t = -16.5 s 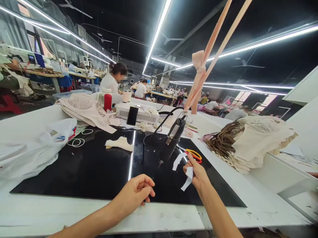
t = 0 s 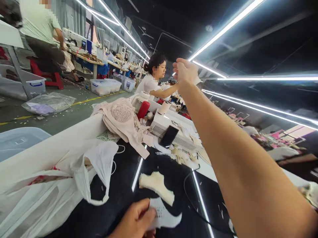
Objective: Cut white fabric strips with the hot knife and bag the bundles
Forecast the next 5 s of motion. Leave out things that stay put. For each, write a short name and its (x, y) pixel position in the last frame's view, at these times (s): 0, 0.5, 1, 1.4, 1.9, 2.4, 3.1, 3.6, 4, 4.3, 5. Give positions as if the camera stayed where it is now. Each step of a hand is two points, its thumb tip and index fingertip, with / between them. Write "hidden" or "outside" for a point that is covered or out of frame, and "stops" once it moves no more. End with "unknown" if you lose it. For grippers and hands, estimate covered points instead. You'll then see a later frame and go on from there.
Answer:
stack of cream fabric pieces: (157, 185) (157, 185) (157, 185) (155, 186) (152, 184) (151, 183) (156, 183) (159, 185) (160, 197) (159, 199) (156, 206)
white printed paper label: hidden (155, 225) (157, 210) (157, 179) (153, 180) (152, 179) (155, 179) (157, 192) hidden hidden hidden
right hand: (179, 64)/(174, 62) (168, 201)/(162, 188) (167, 217)/(161, 219) (164, 182)/(158, 182) (159, 184)/(157, 187) (154, 180)/(157, 182) (153, 183)/(154, 180) (156, 187)/(159, 187) (168, 201)/(162, 196) (168, 200)/(161, 198) (159, 210)/(155, 205)

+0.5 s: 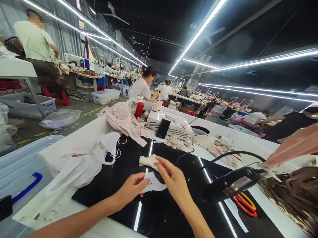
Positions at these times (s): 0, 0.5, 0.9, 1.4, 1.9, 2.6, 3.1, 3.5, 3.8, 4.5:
stack of cream fabric pieces: (150, 161) (150, 161) (154, 163) (152, 165) (152, 164) (156, 165) (157, 165) (158, 170) (156, 171) (155, 177)
white printed paper label: (152, 182) (154, 175) (154, 158) (152, 161) (153, 161) (155, 161) (156, 169) hidden hidden hidden
left hand: (154, 179)/(152, 186) (154, 173)/(149, 174) (153, 155)/(150, 158) (150, 160)/(150, 158) (150, 160)/(149, 158) (152, 162)/(151, 160) (154, 165)/(154, 163) (154, 181)/(155, 172) (156, 181)/(156, 180) (153, 189)/(154, 186)
right hand: (157, 163)/(154, 158) (161, 178)/(157, 181) (160, 160)/(156, 161) (158, 164)/(156, 167) (154, 162)/(157, 164) (154, 165)/(155, 163) (155, 166)/(158, 166) (164, 172)/(158, 169) (163, 171)/(157, 169) (156, 176)/(154, 175)

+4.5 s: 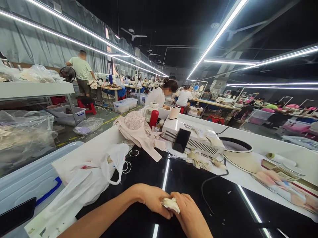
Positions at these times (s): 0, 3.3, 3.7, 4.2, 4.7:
stack of cream fabric pieces: (170, 204) (159, 223) outside outside (164, 236)
white printed paper label: hidden (153, 233) outside outside outside
white rubber band: (134, 153) hidden outside outside outside
right hand: (171, 205)/(169, 202) (156, 232)/(158, 228) (165, 236)/(162, 236) (165, 235)/outside (163, 237)/outside

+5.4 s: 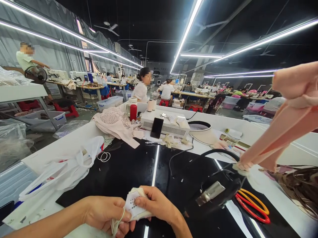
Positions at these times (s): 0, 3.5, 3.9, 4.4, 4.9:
stack of cream fabric pieces: (134, 202) (134, 172) (137, 175) (138, 176) (146, 177)
white printed paper label: (134, 206) (133, 180) (134, 183) (135, 185) (145, 184)
white rubber band: (121, 216) (124, 201) (131, 198) (133, 200) (138, 195)
left hand: (133, 219)/(130, 229) (129, 179)/(132, 183) (133, 185)/(136, 186) (132, 193)/(136, 190) (122, 184)/(128, 188)
right hand: (135, 200)/(133, 202) (120, 213)/(115, 217) (121, 205)/(121, 202) (129, 198)/(120, 202) (134, 191)/(129, 190)

